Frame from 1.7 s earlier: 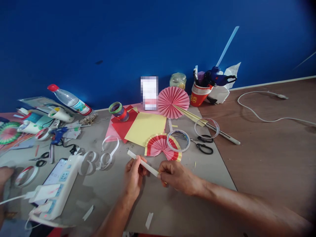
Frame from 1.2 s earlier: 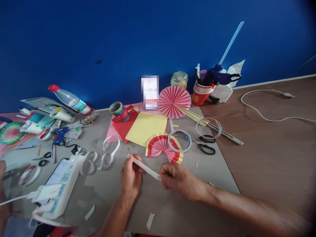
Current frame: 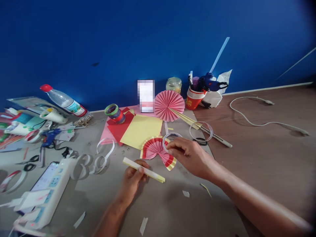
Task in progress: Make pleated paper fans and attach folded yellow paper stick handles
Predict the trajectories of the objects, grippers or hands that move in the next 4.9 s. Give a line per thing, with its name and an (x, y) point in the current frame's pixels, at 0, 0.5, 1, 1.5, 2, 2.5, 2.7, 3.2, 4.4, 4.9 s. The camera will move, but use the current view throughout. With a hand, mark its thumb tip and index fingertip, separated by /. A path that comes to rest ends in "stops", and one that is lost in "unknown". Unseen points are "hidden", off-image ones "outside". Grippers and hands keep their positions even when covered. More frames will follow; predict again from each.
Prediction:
folded yellow paper stick: (144, 170) (148, 180) (142, 177) (142, 172) (142, 167) (145, 167) stops
white tape backing strip: (141, 169) (144, 172) (139, 169) (138, 165) (140, 160) (142, 160) stops
left hand: (143, 166)/(147, 168) (153, 177)/(153, 179) (141, 162)/(143, 169) (142, 166)/(146, 167) (151, 170)/(151, 173) (149, 169)/(152, 173) (147, 166)/(152, 172) (149, 168)/(151, 174) stops
right hand: (171, 150)/(169, 154) (155, 171)/(149, 167) (155, 182)/(149, 187) (152, 185)/(149, 183) (155, 176)/(155, 184) (154, 174)/(155, 180) (154, 173)/(154, 180) (154, 173)/(156, 181) (154, 172)/(152, 178) (154, 174)/(151, 179)

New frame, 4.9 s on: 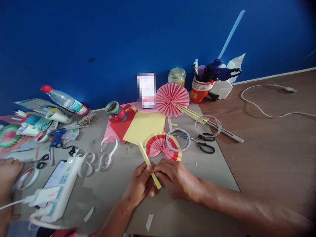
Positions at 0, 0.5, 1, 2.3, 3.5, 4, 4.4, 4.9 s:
white tape backing strip: (147, 157) (150, 158) (153, 158) (154, 158) hidden hidden hidden hidden

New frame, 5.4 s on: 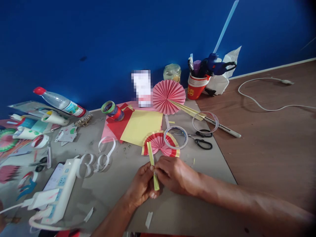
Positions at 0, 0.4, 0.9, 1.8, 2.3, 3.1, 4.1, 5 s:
left hand: (155, 165)/(158, 174) (155, 165)/(159, 174) (155, 165)/(158, 174) (156, 165)/(159, 174) (154, 163)/(156, 173) (155, 164)/(158, 173) (155, 174)/(161, 173) (159, 179)/(161, 176)

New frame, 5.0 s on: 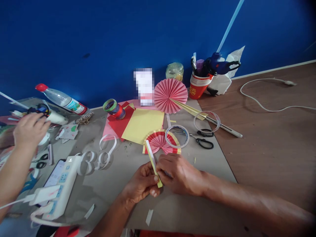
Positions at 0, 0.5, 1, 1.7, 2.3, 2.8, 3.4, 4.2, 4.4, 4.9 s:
folded yellow paper stick: (154, 165) (155, 166) (154, 165) (154, 164) (153, 163) (153, 163) (154, 163) (156, 170) (157, 172) (161, 179)
white tape backing strip: (152, 157) (154, 159) (153, 158) (152, 156) (152, 157) (151, 157) (152, 157) (156, 161) (157, 162) (163, 158)
left hand: (160, 177)/(162, 175) (160, 179)/(165, 176) (160, 178)/(164, 177) (159, 180)/(160, 179) (159, 177)/(161, 175) (158, 177)/(161, 175) (159, 179)/(159, 177) (159, 189)/(161, 186) (159, 192)/(162, 188) (162, 201)/(166, 200)
right hand: (161, 171)/(162, 176) (162, 170)/(162, 176) (164, 171)/(163, 175) (164, 171)/(161, 173) (160, 170)/(158, 170) (161, 173)/(158, 175) (162, 170)/(160, 173) (165, 158)/(165, 160) (165, 155)/(165, 157) (168, 145)/(168, 148)

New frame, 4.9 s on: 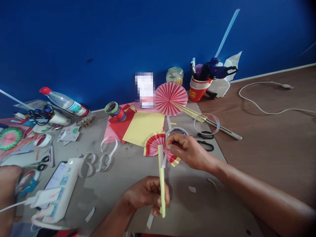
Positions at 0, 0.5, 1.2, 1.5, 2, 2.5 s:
folded yellow paper stick: (162, 181) (165, 188) (165, 191) (163, 188) (161, 185) (173, 196)
white tape backing strip: (164, 160) (170, 152) (179, 133) (183, 124) hidden hidden
left hand: (163, 203)/(167, 202) (164, 213)/(167, 211) (162, 217)/(166, 217) (162, 211)/(166, 213) (160, 206)/(164, 210) unknown
right hand: (169, 147)/(169, 150) (177, 133)/(177, 136) (194, 114)/(194, 117) (194, 116)/(194, 123) (174, 171)/(169, 171) (178, 192)/(175, 188)

